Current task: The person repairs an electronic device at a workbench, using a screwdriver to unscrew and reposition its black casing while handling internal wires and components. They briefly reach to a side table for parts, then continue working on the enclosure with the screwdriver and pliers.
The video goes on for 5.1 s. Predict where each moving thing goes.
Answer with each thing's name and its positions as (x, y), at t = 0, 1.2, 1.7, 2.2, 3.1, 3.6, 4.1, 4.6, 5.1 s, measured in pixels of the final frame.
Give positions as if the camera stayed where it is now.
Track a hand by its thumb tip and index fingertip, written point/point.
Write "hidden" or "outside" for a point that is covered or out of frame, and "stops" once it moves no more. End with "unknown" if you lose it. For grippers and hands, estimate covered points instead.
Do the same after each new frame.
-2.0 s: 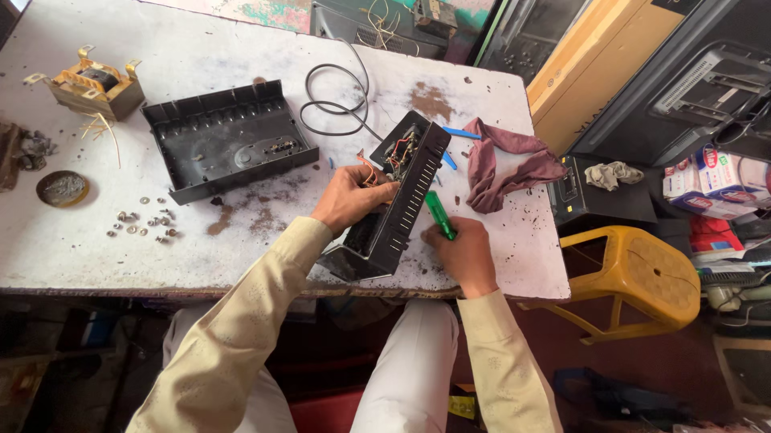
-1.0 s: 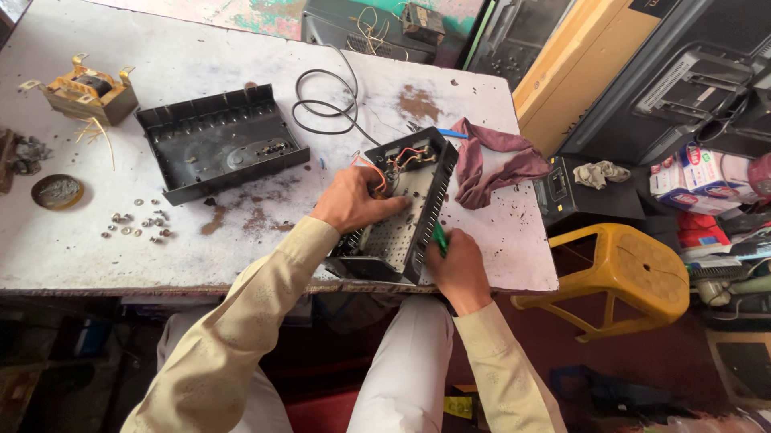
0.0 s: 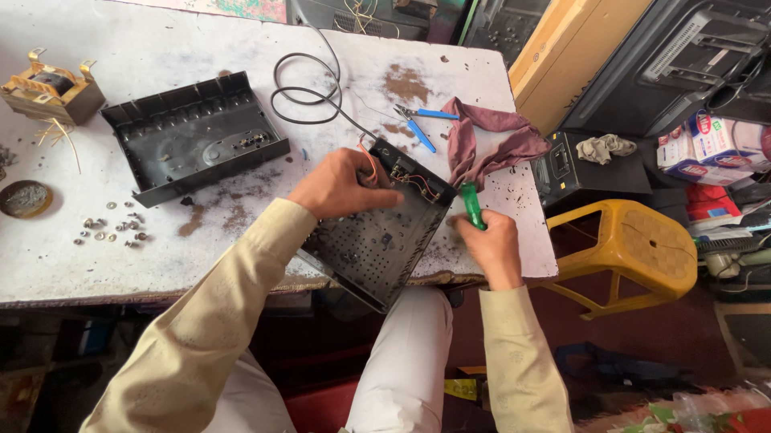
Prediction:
black perforated device casing with power cord: (376, 229) (379, 227) (378, 231) (377, 237) (391, 197) (399, 195) (385, 220) (379, 225) (370, 220)
green-handled screwdriver: (476, 216) (492, 226) (417, 221) (403, 213) outside outside hidden (403, 188) (503, 209)
small circuit board with orange relays and wires: hidden (375, 196) (378, 194) hidden hidden hidden hidden (368, 191) (347, 191)
left hand: (398, 202)/(381, 190) (392, 225)/(382, 188) (389, 213)/(387, 166) (367, 210)/(389, 161) (394, 207)/(384, 179) (390, 179)/(379, 174) (382, 199)/(382, 188) (364, 196)/(368, 161) (344, 207)/(346, 161)
right hand: (457, 221)/(458, 224) (481, 217)/(467, 212) (406, 209)/(399, 199) (393, 194)/(391, 185) (206, 230)/(202, 232) (141, 218)/(138, 223) (121, 95)/(151, 102) (453, 197)/(453, 198) (481, 222)/(489, 209)

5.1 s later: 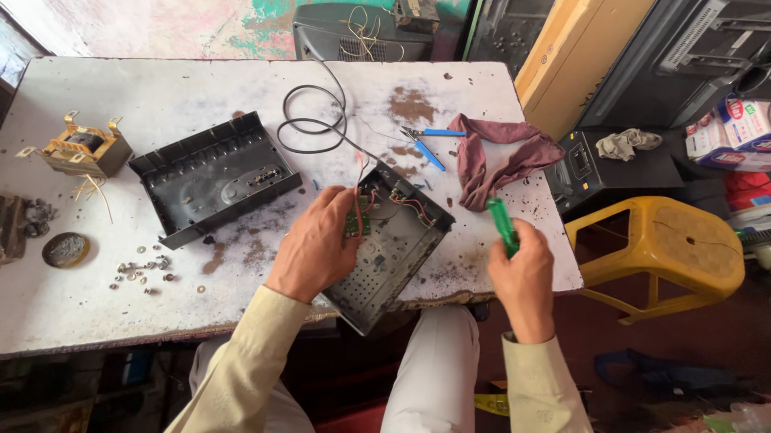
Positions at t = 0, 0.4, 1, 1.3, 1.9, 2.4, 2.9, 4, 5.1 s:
black perforated device casing with power cord: (383, 247) (369, 250) (359, 256) (359, 256) (357, 251) (362, 252) (355, 254) (350, 260) (351, 260)
green-handled screwdriver: (508, 238) (490, 236) (479, 241) stops
blue-handled cutting pliers: (426, 141) (426, 141) (428, 141) (459, 105) (431, 253) (425, 251) (424, 246) (394, 251) (370, 243)
small circuit board with orange relays and wires: (358, 220) (344, 231) (340, 244) (344, 242) (355, 237) (347, 239) (347, 238) (333, 238) (337, 241)
left hand: (356, 235)/(355, 191) (351, 253)/(331, 206) (342, 256)/(324, 225) (345, 259)/(328, 226) (379, 268)/(338, 232) (359, 252)/(332, 222) (356, 254)/(337, 219) (341, 252)/(330, 202) (346, 255)/(330, 216)
right hand: (497, 238)/(504, 223) (485, 236)/(491, 222) (426, 161)/(436, 135) (446, 112)/(452, 99) (445, 218)/(420, 239) (414, 225)/(417, 253) (412, 218)/(413, 247) (374, 227)/(381, 254) (357, 244)/(377, 267)

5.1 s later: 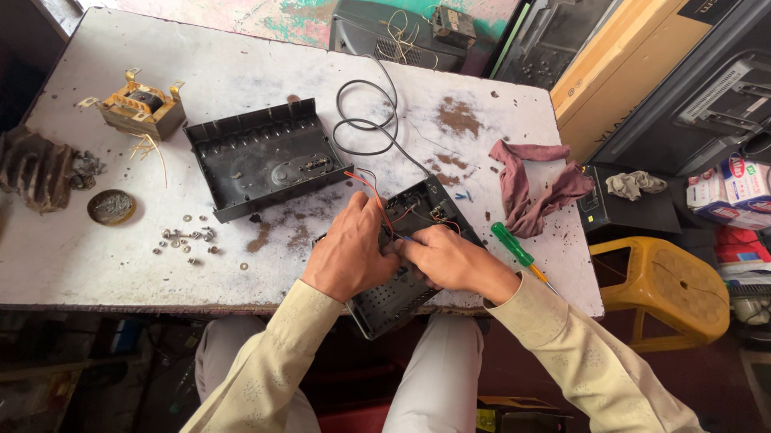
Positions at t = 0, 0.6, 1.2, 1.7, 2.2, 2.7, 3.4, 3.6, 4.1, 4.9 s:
blue-handled cutting pliers: (410, 244) (507, 236) (543, 266) (532, 264) (362, 295) (346, 277) (314, 297) (348, 297) (552, 277) (499, 278)
small circuit board with orange relays and wires: (385, 238) (363, 207) (264, 177) (253, 259) (304, 332) (289, 302) (217, 301) (98, 281) (106, 251) (106, 251)
left hand: (393, 252)/(382, 213) (368, 226)/(366, 177) (260, 231)/(272, 172) (252, 287)/(251, 291) (280, 365)/(276, 372) (237, 354)/(248, 305) (185, 331)/(193, 301) (77, 308)/(79, 281) (50, 276)/(30, 265) (386, 347)/(334, 239)
right hand: (398, 243)/(412, 268) (529, 220)/(491, 235) (568, 250)/(527, 257) (551, 250)/(517, 262) (325, 334)/(330, 305) (314, 311)/(320, 280) (290, 328)/(287, 306) (326, 320)/(321, 293) (553, 284)/(538, 254) (484, 281)/(499, 252)

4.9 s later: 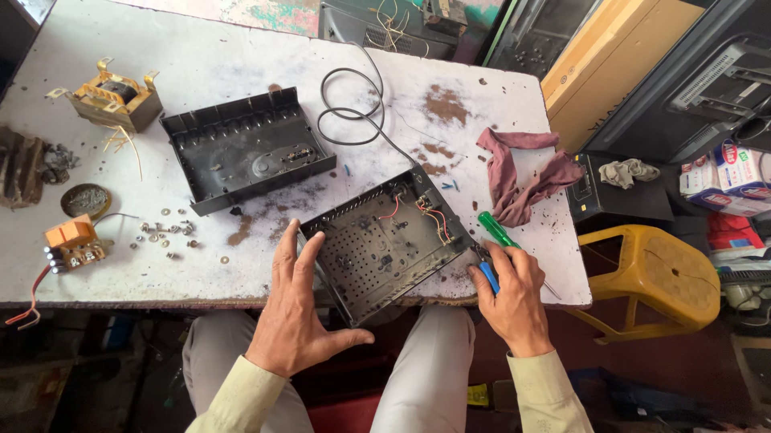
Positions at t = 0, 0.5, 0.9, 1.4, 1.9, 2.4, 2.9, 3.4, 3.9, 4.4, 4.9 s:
black perforated device casing with power cord: (383, 245) (359, 234) (360, 227) (344, 223) (342, 226) (329, 213) (324, 218) (343, 240) (351, 249) (357, 253) (370, 251)
blue-handled cutting pliers: (487, 268) (497, 262) (466, 260) (459, 255) (459, 254) (459, 252) (460, 254) (468, 249) (469, 242) (478, 243) (478, 243)
left hand: (371, 339)/(315, 231) (305, 306)/(298, 210) (377, 303)/(374, 271) (410, 277)/(395, 248) (367, 295)/(357, 252) (309, 259)/(319, 229) (297, 258)/(314, 233) (393, 332)/(388, 289) (377, 354)/(354, 340) (396, 331)/(392, 319) (404, 331)/(393, 308)
right hand: (471, 271)/(487, 242) (482, 263)/(495, 241) (452, 265)/(468, 240) (449, 256)/(468, 235) (449, 256)/(467, 237) (449, 256)/(468, 236) (450, 257)/(468, 236) (456, 256)/(472, 235) (471, 261)/(476, 250) (437, 266)/(430, 259) (454, 270)/(444, 262)

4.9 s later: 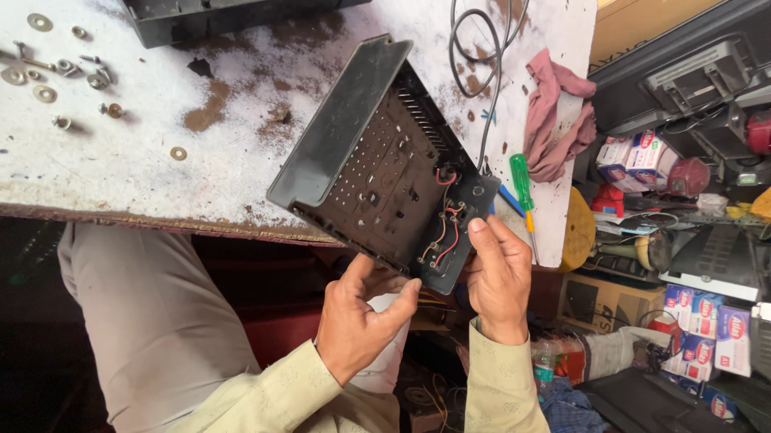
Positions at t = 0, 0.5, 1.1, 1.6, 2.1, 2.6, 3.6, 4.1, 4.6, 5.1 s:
black perforated device casing with power cord: (385, 178) (380, 178) (440, 179) (394, 166) (382, 171) (384, 168) (384, 166) (385, 167) (379, 166) (377, 167)
blue-handled cutting pliers: (510, 200) (510, 200) (510, 200) (510, 200) (510, 200) (493, 197) (502, 232) (488, 220) (484, 225) (517, 239)
left hand: (416, 287)/(401, 254) (416, 286)/(405, 261) (432, 296)/(410, 259) (426, 272)/(403, 256) (443, 293)/(436, 244) (455, 249)/(444, 245) (445, 235)/(434, 232) (440, 233)/(428, 230) (447, 227)/(427, 238) (436, 223)/(427, 226)
right hand: (478, 225)/(465, 211) (476, 219)/(460, 207) (492, 226)/(474, 206) (472, 224)/(462, 215) (471, 216)/(462, 200) (484, 213)/(505, 184) (480, 242)/(503, 255) (465, 233)/(498, 248) (496, 238)/(528, 252) (485, 232)/(506, 254)

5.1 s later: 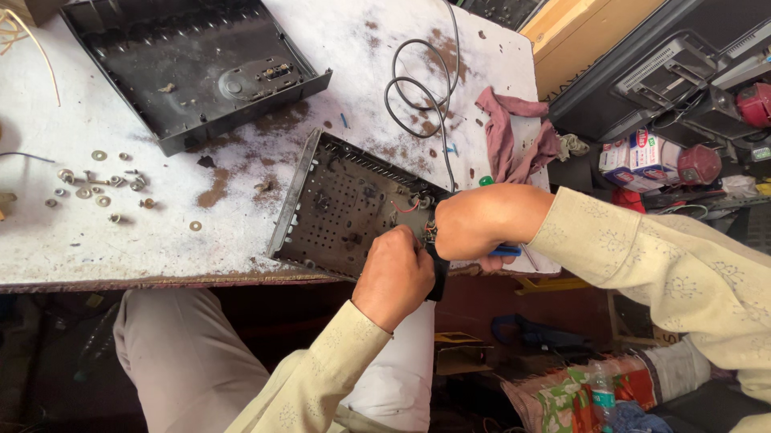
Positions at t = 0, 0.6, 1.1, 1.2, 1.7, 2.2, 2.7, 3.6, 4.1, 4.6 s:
black perforated device casing with power cord: (361, 210) (364, 210) (360, 210) (358, 208) (357, 210) (360, 209) (361, 212) (360, 215) (378, 208) (377, 220)
blue-handled cutting pliers: (488, 247) (479, 200) (477, 215) (470, 215) (443, 208) hidden hidden (530, 217) (555, 228) (555, 228)
left hand: (421, 249)/(415, 253) (411, 247)/(402, 236) (409, 233)/(409, 226) (407, 226)/(412, 222) (411, 216)/(406, 210) (414, 214)/(411, 211) (414, 216)/(413, 213) (458, 266)/(438, 207) (437, 266)/(441, 216) (413, 255)/(424, 191)
right hand: (463, 246)/(487, 263) (463, 215)/(499, 233) (478, 225)/(480, 206) (484, 217)/(485, 208) (451, 212)/(468, 217) (442, 206)/(454, 209) (445, 208)/(456, 209) (516, 224)/(531, 206) (494, 222)/(487, 184) (457, 188)/(444, 175)

